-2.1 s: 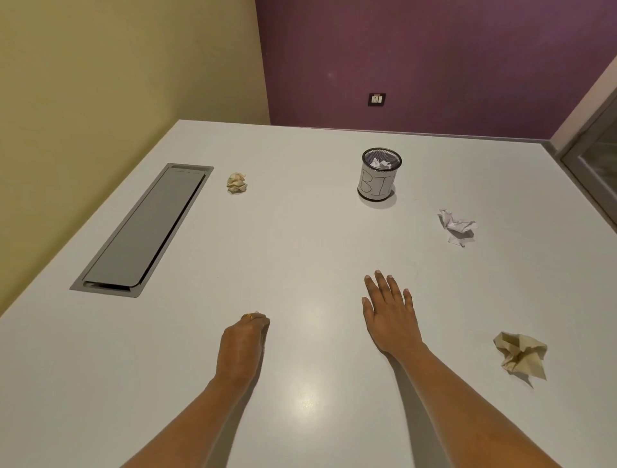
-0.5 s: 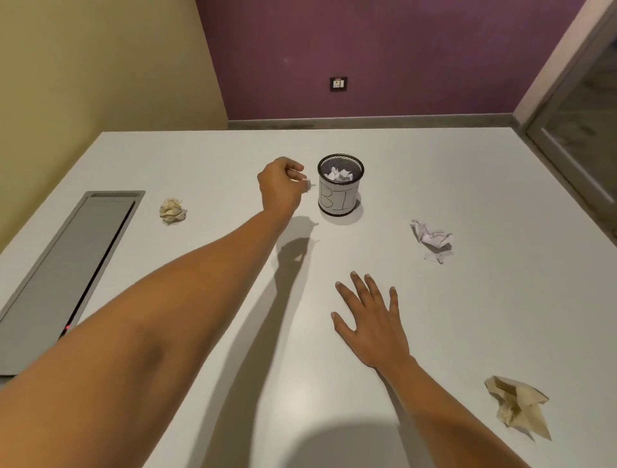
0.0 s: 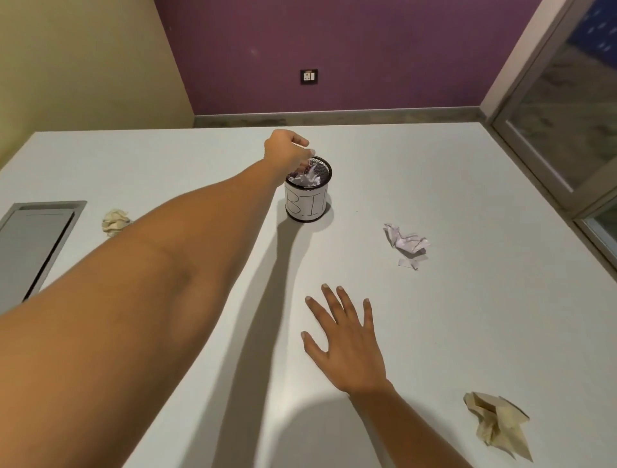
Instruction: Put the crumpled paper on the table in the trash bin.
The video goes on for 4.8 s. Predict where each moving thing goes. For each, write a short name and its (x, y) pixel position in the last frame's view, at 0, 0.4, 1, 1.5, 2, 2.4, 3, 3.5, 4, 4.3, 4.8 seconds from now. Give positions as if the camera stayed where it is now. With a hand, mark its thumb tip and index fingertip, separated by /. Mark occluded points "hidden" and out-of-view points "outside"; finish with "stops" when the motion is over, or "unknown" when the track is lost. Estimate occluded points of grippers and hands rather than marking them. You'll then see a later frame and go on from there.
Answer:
crumpled white paper: (406, 240) (406, 240) (406, 240) (406, 240) (406, 240) (406, 240) (390, 229) (376, 219) (299, 158) (296, 177) (297, 179)
left hand: (311, 156)/(307, 148) (275, 186)/(273, 175) (261, 269)/(246, 251) stops
right hand: (306, 331)/(309, 295) (306, 331)/(310, 298) (353, 290)/(366, 275) (384, 270)/(393, 260) (338, 199)/(330, 192) (307, 171)/(302, 168) (384, 225)/(385, 213) (383, 227)/(378, 208) (307, 166)/(293, 156) (303, 175)/(301, 168) (307, 175)/(305, 168)

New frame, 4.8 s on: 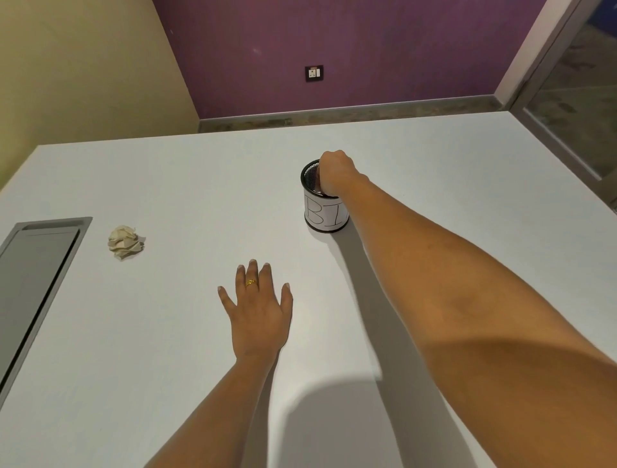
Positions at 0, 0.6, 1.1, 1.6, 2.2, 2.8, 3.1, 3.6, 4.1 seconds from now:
crumpled white paper: (319, 184) (320, 187) hidden hidden (332, 191) stops
loosely crumpled tan paper: (581, 467) (581, 467) (581, 467) (581, 467) (581, 467) (581, 467) outside outside (409, 328)
left hand: (282, 286)/(263, 268) (282, 286)/(264, 269) (282, 287)/(264, 269) (282, 287)/(264, 269) (282, 297)/(266, 276) (297, 394)/(285, 361) (303, 425)/(289, 388) (302, 448)/(289, 406) (279, 397)/(274, 370)
right hand: (328, 179)/(325, 171) (332, 171)/(331, 156) (324, 181)/(327, 168) (326, 180)/(326, 167) (349, 200)/(336, 199) (459, 390)/(439, 373) (524, 460)/(559, 408) outside (442, 348)/(431, 332)

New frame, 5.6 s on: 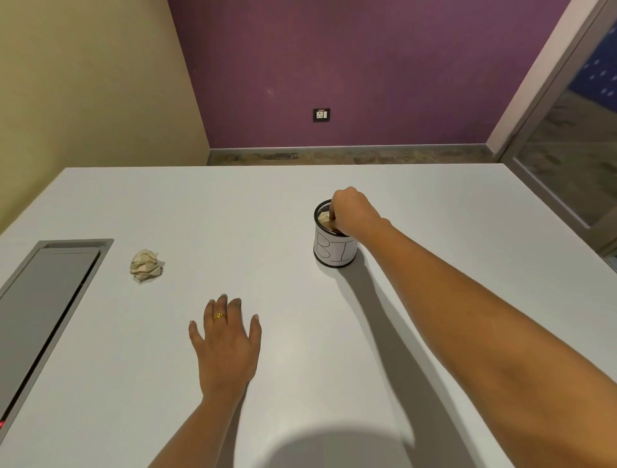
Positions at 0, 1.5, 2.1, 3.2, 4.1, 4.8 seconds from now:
loosely crumpled tan paper: (325, 219) (334, 228) (334, 228) (334, 228) hidden hidden
crumpled beige paper ball: (146, 265) (146, 265) hidden (331, 196) (346, 217) (348, 222)
left hand: (254, 319)/(237, 314) (255, 319)/(236, 311) (175, 269)/(152, 249) (344, 203)/(340, 180) (343, 224)/(344, 219) (349, 224)/(342, 235)
right hand: (338, 217)/(334, 214) (384, 286)/(399, 270) stops

